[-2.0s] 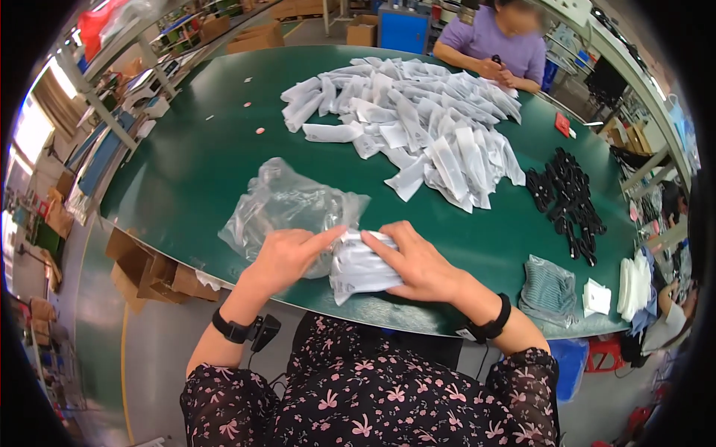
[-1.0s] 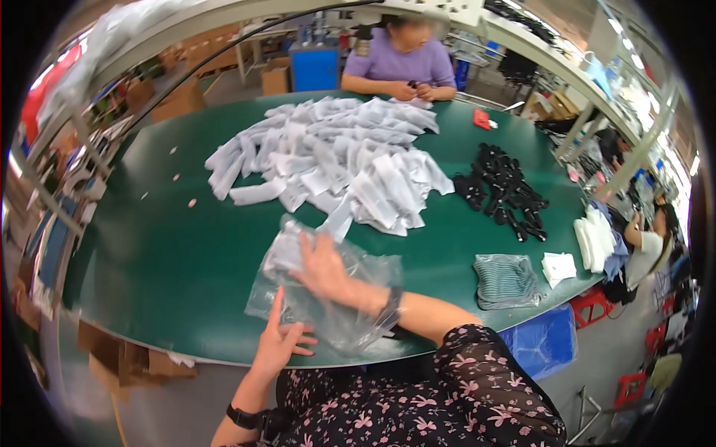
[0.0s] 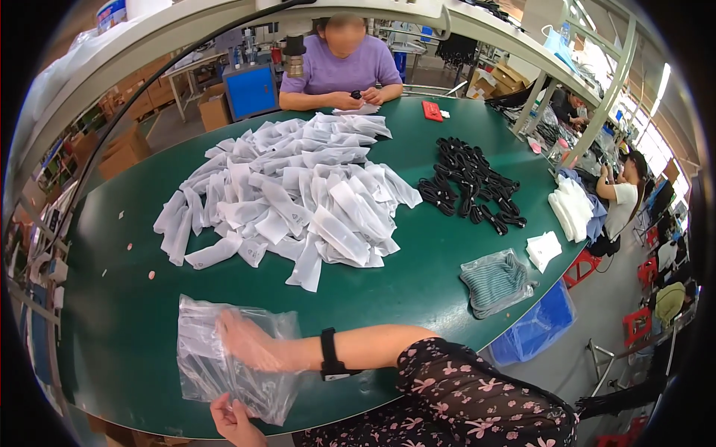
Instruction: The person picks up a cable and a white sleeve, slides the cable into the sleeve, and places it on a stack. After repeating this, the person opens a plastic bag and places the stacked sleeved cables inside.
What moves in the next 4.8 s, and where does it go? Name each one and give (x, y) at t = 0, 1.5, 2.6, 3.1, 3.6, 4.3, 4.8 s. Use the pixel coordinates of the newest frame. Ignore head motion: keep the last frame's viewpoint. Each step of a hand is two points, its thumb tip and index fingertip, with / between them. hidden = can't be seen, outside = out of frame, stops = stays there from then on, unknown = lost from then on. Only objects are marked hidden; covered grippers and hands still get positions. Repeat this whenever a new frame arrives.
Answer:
left hand: (234, 403)/(226, 396) (235, 375)/(220, 363) (393, 301)/(397, 285) (388, 304)/(394, 287) (385, 328)/(390, 315) (302, 395)/(300, 388) (369, 335)/(369, 325)

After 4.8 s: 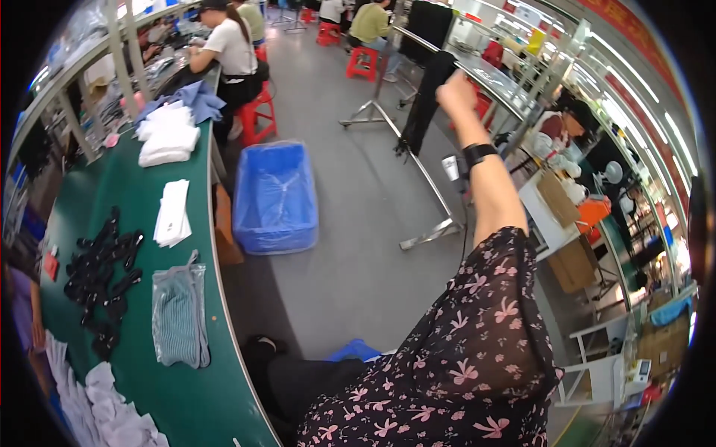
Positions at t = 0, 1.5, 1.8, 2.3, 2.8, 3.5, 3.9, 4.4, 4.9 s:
white sleeved cable: hidden hidden hidden hidden (247, 445) outside outside outside outside
right hand: (443, 84)/(457, 74) outside/(125, 434) outside/(147, 442) (164, 436)/(148, 441) (224, 441)/(183, 427) outside outside (202, 415)/(191, 414) (193, 424)/(183, 422)

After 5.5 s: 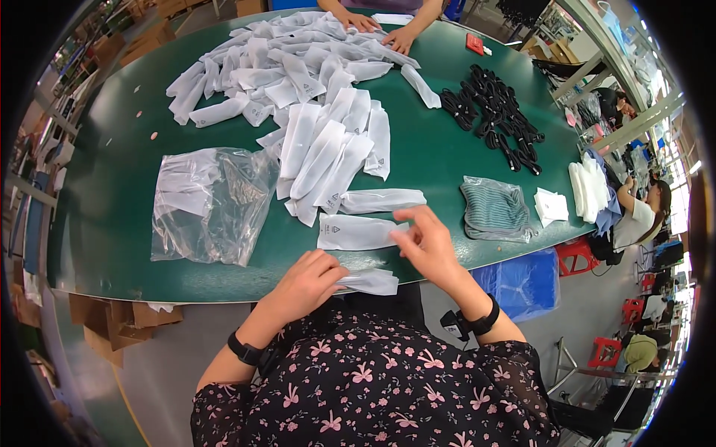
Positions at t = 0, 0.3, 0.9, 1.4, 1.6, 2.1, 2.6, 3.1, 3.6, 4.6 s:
white sleeved cable: (360, 232) (357, 236) (367, 259) (366, 262) (363, 263) (362, 266) (361, 267) (367, 269) (368, 270) (367, 257)
white sleeved cable: (381, 201) (381, 201) (374, 213) (365, 242) (361, 240) (362, 246) (361, 248) (371, 253) (372, 253) (371, 241)
white sleeved cable: (346, 171) (346, 171) (346, 171) (346, 187) (342, 197) (362, 233) (365, 234) (365, 241) (367, 242) (365, 229)
white sleeved cable: (378, 143) (378, 143) (378, 143) (378, 143) (378, 143) (383, 157) (384, 173) (363, 225) (367, 229) (368, 214)
left hand: (339, 290)/(345, 274) (342, 279)/(347, 265) (340, 283)/(346, 258) (342, 287)/(351, 258) (340, 286)/(343, 251) (340, 288)/(345, 248) (340, 287)/(344, 239) (344, 288)/(353, 242) (347, 288)/(355, 240) (348, 278)/(354, 229)
right hand: (396, 232)/(400, 218) (382, 249)/(380, 233) (403, 220)/(400, 205) (379, 190)/(368, 175) (374, 191)/(368, 179) (394, 160)/(375, 148) (406, 190)/(408, 168) (387, 232)/(383, 221) (403, 224)/(392, 213) (406, 248)/(410, 242)

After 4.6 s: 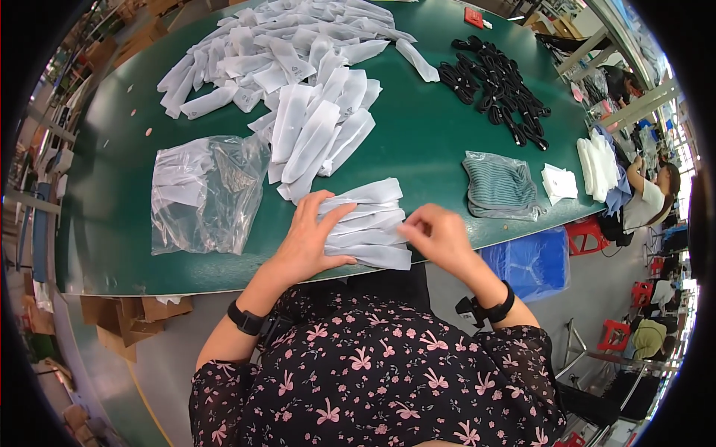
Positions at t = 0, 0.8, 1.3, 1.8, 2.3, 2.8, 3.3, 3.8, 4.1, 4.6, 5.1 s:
clear plastic bag: (207, 194) (207, 194) (207, 194) (196, 194) (180, 210) (180, 219) (186, 209) stops
white sleeved cable: (373, 257) (357, 244) (363, 233) (298, 234) (227, 214) (189, 235) (174, 226) hidden hidden hidden hidden
white sleeved cable: hidden hidden hidden hidden hidden hidden hidden (286, 110) (298, 125) (315, 200) (336, 244)
white sleeved cable: hidden hidden hidden hidden hidden hidden hidden hidden (318, 143) (318, 143) (312, 172)
left hand: (348, 261)/(353, 209) (349, 239)/(331, 185) (356, 230)/(354, 191) (239, 226)/(231, 219) (207, 244)/(202, 235) (214, 258)/(203, 250) (223, 255)/(213, 247) (244, 265)/(237, 261) (290, 246)/(283, 238) (311, 229)/(297, 201) (317, 257)/(317, 240)
right hand: (408, 227)/(413, 221) (364, 258)/(339, 204) (374, 242)/(350, 203) (329, 239)/(289, 192) (218, 209)/(229, 207) (208, 258)/(201, 219) (204, 234)/(195, 197) (287, 157)/(264, 154) (325, 100)/(310, 94) (340, 191)/(330, 184) (351, 160)/(345, 152)

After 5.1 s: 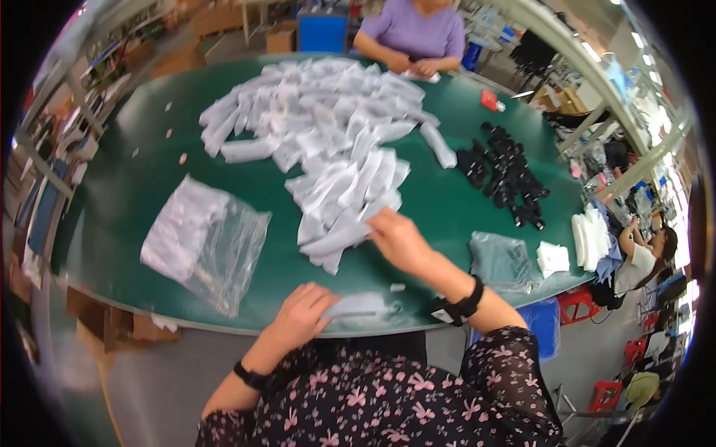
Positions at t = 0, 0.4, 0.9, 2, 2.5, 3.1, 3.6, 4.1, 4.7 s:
white sleeved cable: (354, 305) (353, 303) (355, 303) (357, 315) (360, 318) (364, 320) (374, 319) (376, 318) (364, 307)
white sleeved cable: (338, 239) (340, 284) (354, 285) (357, 298) (363, 304) (366, 304) (378, 304) (378, 302) (361, 295)
white sleeved cable: hidden (334, 240) (309, 247) (353, 286) (361, 292) (365, 292) (374, 291) (374, 290) (357, 282)
white sleeved cable: (375, 213) (375, 213) (375, 213) (366, 231) (353, 278) (362, 276) (371, 281) (370, 276) (353, 269)
white sleeved cable: hidden hidden hidden (380, 174) (380, 174) (379, 190) (358, 259) (362, 261) (352, 257)
left hand: (331, 315)/(335, 299) (328, 309)/(334, 294) (336, 316)/(335, 286) (338, 322)/(340, 286) (340, 327)/(344, 291) (344, 325)/(338, 268) (351, 316)/(354, 271) (351, 320)/(354, 275) (355, 317)/(348, 261)
right hand: (373, 233)/(369, 225) (374, 284)/(368, 278) (339, 250)/(331, 234) (397, 244)/(397, 240) (389, 255)/(377, 256) (402, 189)/(407, 181) (383, 270)/(393, 261) (380, 263)/(375, 251) (370, 314)/(354, 263)

